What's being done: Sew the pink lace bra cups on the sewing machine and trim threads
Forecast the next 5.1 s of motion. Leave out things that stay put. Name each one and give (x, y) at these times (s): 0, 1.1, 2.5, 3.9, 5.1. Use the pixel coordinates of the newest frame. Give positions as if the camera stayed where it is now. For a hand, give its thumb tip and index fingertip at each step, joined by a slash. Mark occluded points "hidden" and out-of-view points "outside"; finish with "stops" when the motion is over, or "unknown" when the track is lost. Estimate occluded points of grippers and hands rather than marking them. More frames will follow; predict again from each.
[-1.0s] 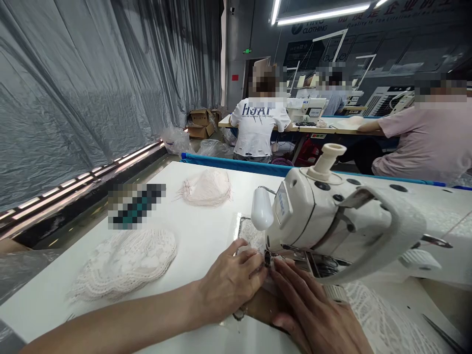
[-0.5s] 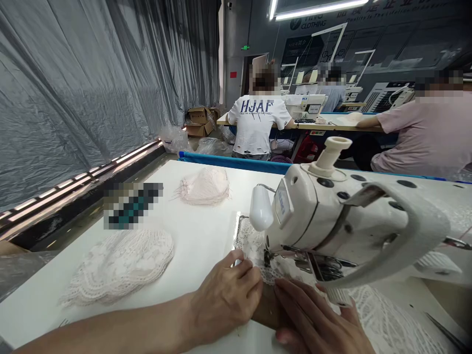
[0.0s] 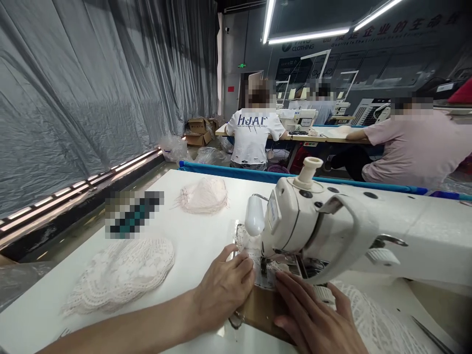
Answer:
pale pink lace bra cup: (251, 251) (220, 317) outside (211, 347) (229, 265)
left hand: (249, 273)/(255, 275) outside (268, 353)/(287, 322) (252, 302)/(247, 298) unknown
right hand: (278, 311)/(275, 280) outside/(251, 348) outside outside/(265, 352) (274, 330)/(262, 303)

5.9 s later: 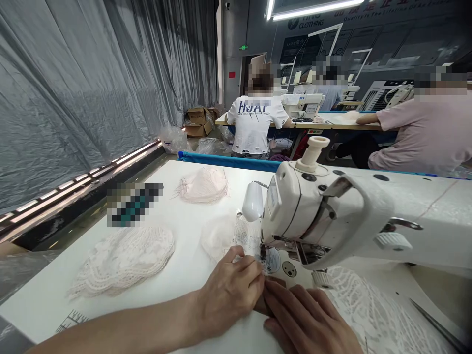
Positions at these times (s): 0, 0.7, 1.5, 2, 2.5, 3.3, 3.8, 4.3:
pale lace bra cup with leaf pattern: (372, 310) (372, 310) outside (333, 353) (312, 314) (290, 272) (286, 268) (284, 268)
left hand: (259, 277)/(261, 281) (263, 279)/(276, 284) (258, 277)/(266, 283) (258, 277)/(265, 282) unknown
right hand: (276, 315)/(261, 295) outside outside (341, 325)/(339, 299) unknown

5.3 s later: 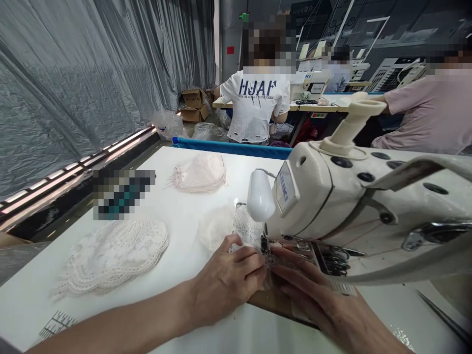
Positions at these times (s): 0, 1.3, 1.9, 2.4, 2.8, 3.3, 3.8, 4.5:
pale lace bra cup with leaf pattern: (285, 261) (288, 258) (287, 257) (284, 252) (283, 252) (283, 252) (284, 251) (285, 255)
left hand: (267, 276)/(267, 271) (270, 289)/(267, 271) stops
right hand: (287, 283)/(269, 265) (287, 288)/(272, 270) (288, 289)/(274, 269) (287, 291)/(273, 266) (287, 292)/(271, 266) (289, 293)/(271, 267) (288, 295)/(272, 267) (292, 284)/(277, 274)

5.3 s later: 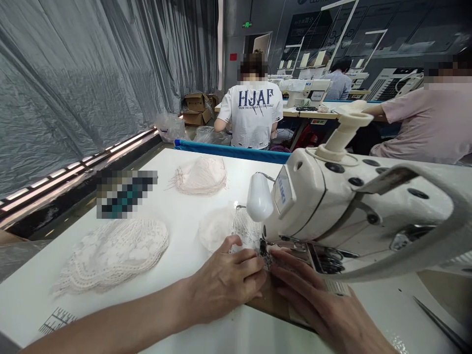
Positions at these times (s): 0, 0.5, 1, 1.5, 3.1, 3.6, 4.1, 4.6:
pale pink lace bra cup: (227, 227) (227, 227) (227, 226) (227, 227) (228, 230) (212, 249) (211, 312) hidden
pale lace bra cup with leaf pattern: (283, 258) (283, 258) (283, 260) (287, 258) hidden hidden outside outside
left hand: (265, 288)/(265, 274) (265, 287)/(265, 275) (263, 288)/(269, 275) (264, 288)/(267, 275) (219, 256)/(223, 244) (187, 258)/(193, 266) (200, 342)/(202, 339) unknown
right hand: (287, 284)/(269, 267) (286, 285)/(269, 265) (287, 285)/(269, 267) (290, 291)/(279, 276) unknown

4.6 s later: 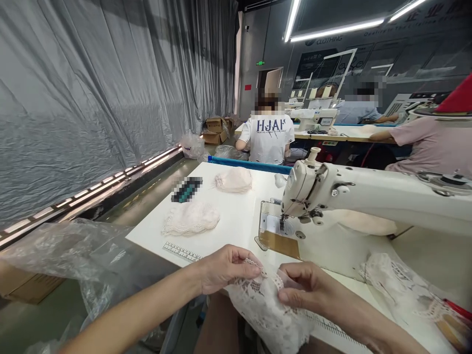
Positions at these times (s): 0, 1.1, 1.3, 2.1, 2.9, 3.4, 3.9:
pale pink lace bra cup: (265, 307) outside outside outside outside outside outside
left hand: (266, 274)/(264, 274) outside outside outside outside outside outside
right hand: (276, 298)/(286, 303) outside outside outside outside outside outside

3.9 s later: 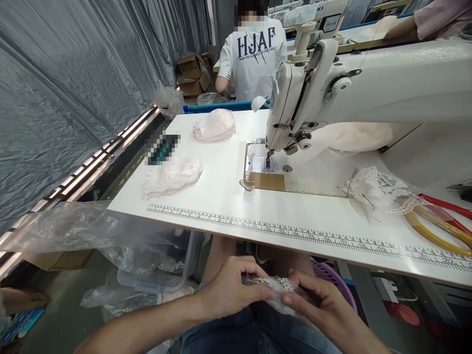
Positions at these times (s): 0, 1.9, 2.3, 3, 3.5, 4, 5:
pale pink lace bra cup: (277, 293) (233, 205) (248, 188) (250, 174) (248, 163) (245, 159) (246, 154)
pale lace bra cup with leaf pattern: (382, 193) (382, 193) (382, 193) (382, 193) (382, 193) (382, 193) (376, 202)
left hand: (278, 294)/(275, 288) (263, 181)/(259, 183) (275, 175)/(273, 176) (265, 174)/(265, 175) (261, 164)/(263, 168) (267, 173)/(268, 174) (271, 164)/(277, 171)
right hand: (280, 299)/(290, 305) (259, 208)/(273, 224) (289, 174)/(274, 177) (280, 183)/(268, 179) (276, 187)/(270, 174) (281, 185)/(272, 176) (361, 186)/(347, 186)

